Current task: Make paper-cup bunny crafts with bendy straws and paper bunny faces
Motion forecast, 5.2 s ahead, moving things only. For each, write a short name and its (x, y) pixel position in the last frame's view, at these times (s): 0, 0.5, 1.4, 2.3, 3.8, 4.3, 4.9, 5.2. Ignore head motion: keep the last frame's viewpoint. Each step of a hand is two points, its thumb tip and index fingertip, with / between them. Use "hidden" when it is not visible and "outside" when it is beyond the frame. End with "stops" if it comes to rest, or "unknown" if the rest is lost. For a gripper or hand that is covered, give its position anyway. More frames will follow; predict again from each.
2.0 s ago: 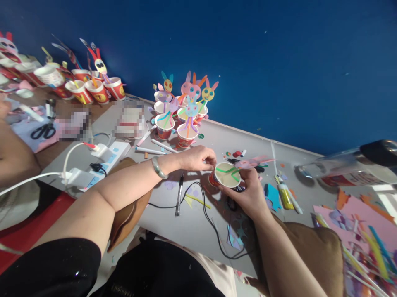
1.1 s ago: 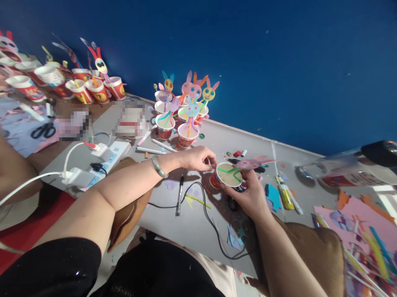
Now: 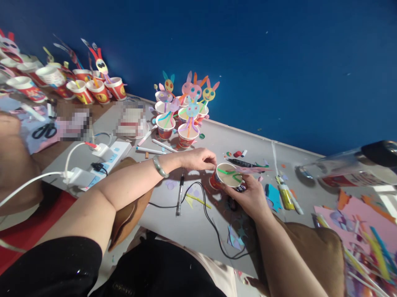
left hand: (214, 168)/(213, 169) (212, 171)/(213, 171) (214, 168)/(215, 169) (218, 160)/(216, 172) (218, 165)/(217, 169) (217, 171)/(215, 172) (218, 159)/(213, 167) (213, 159)/(213, 158)
right hand: (221, 181)/(227, 173) (221, 182)/(227, 174) (222, 182)/(225, 172) (230, 174)/(225, 173) stops

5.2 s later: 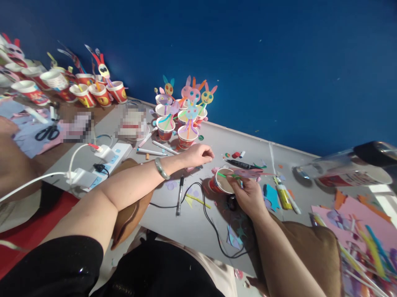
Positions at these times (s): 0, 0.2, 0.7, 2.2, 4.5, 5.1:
left hand: (212, 160)/(212, 159) (214, 159)/(209, 157) (218, 146)/(207, 156) (215, 145)/(209, 146) (215, 144)/(217, 143) (213, 144)/(217, 145)
right hand: (228, 175)/(223, 174) (228, 175)/(223, 174) (228, 175)/(223, 173) (307, 204)/(391, 183) (327, 181)/(358, 162) (318, 168)/(290, 161)

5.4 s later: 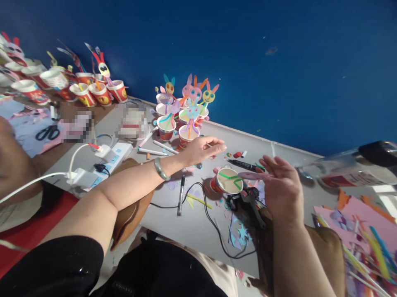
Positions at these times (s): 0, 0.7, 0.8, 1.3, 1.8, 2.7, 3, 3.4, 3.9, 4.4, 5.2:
red paper cup with green straws and pink bunny face: (228, 181) (228, 181) (228, 181) (228, 181) (228, 181) (230, 182) (229, 186) stops
left hand: (226, 148)/(224, 145) (217, 180)/(219, 171) (218, 178)/(218, 172) (219, 173)/(216, 172) (209, 189)/(220, 173) (214, 193)/(230, 181) (214, 193)/(227, 185) (216, 197)/(226, 187) stops
right hand: (278, 174)/(276, 160) (239, 184)/(236, 176) (239, 184)/(235, 175) (231, 188)/(234, 174) (224, 189)/(230, 173) (228, 197)/(229, 180) (232, 189)/(228, 186) (233, 189)/(232, 191) (235, 188)/(234, 190) (232, 189)/(231, 189) (230, 186)/(230, 187)

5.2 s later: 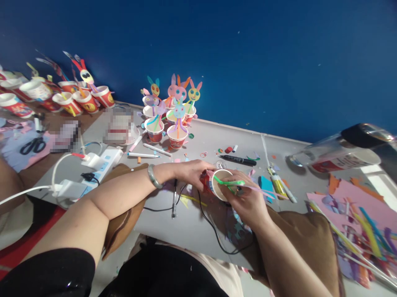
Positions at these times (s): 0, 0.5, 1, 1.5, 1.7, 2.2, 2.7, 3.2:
red paper cup with green straws and pink bunny face: (222, 184) (226, 177) (225, 163) (224, 160) (224, 160) (225, 168) (228, 184) (229, 184)
left hand: (207, 195)/(217, 182) (211, 194)/(220, 181) (218, 185)/(225, 171) (218, 181)/(229, 168) (218, 181)/(229, 168) (216, 190)/(226, 172) (214, 199)/(219, 184) (213, 195)/(219, 182)
right hand: (220, 182)/(220, 183) (224, 183)/(230, 170) (219, 182)/(236, 159) (216, 181)/(222, 165) (217, 182)/(223, 165) (243, 177)/(250, 158) (240, 176)/(249, 165) (241, 175)/(248, 166)

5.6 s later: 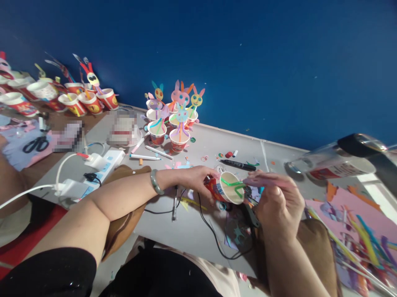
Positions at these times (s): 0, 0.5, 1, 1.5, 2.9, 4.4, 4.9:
red paper cup with green straws and pink bunny face: (229, 187) (227, 166) (226, 171) (224, 156) (208, 124) stops
left hand: (216, 205)/(222, 191) (223, 188)/(229, 175) (223, 193)/(231, 179) (220, 181)/(224, 163) (218, 173)/(218, 169) stops

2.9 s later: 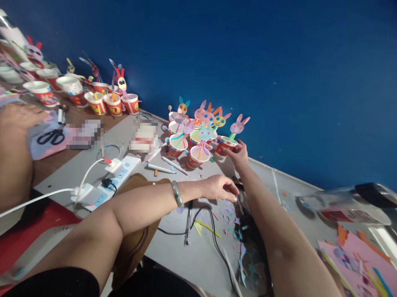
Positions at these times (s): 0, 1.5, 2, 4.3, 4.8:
left hand: (238, 201)/(238, 196) (239, 201)/(239, 196) (238, 201)/(238, 196) (224, 197)/(217, 197) (214, 196)/(211, 198)
right hand: (222, 148)/(236, 139) (220, 152)/(236, 139) (220, 153)/(237, 138) outside (343, 268)/(350, 273)

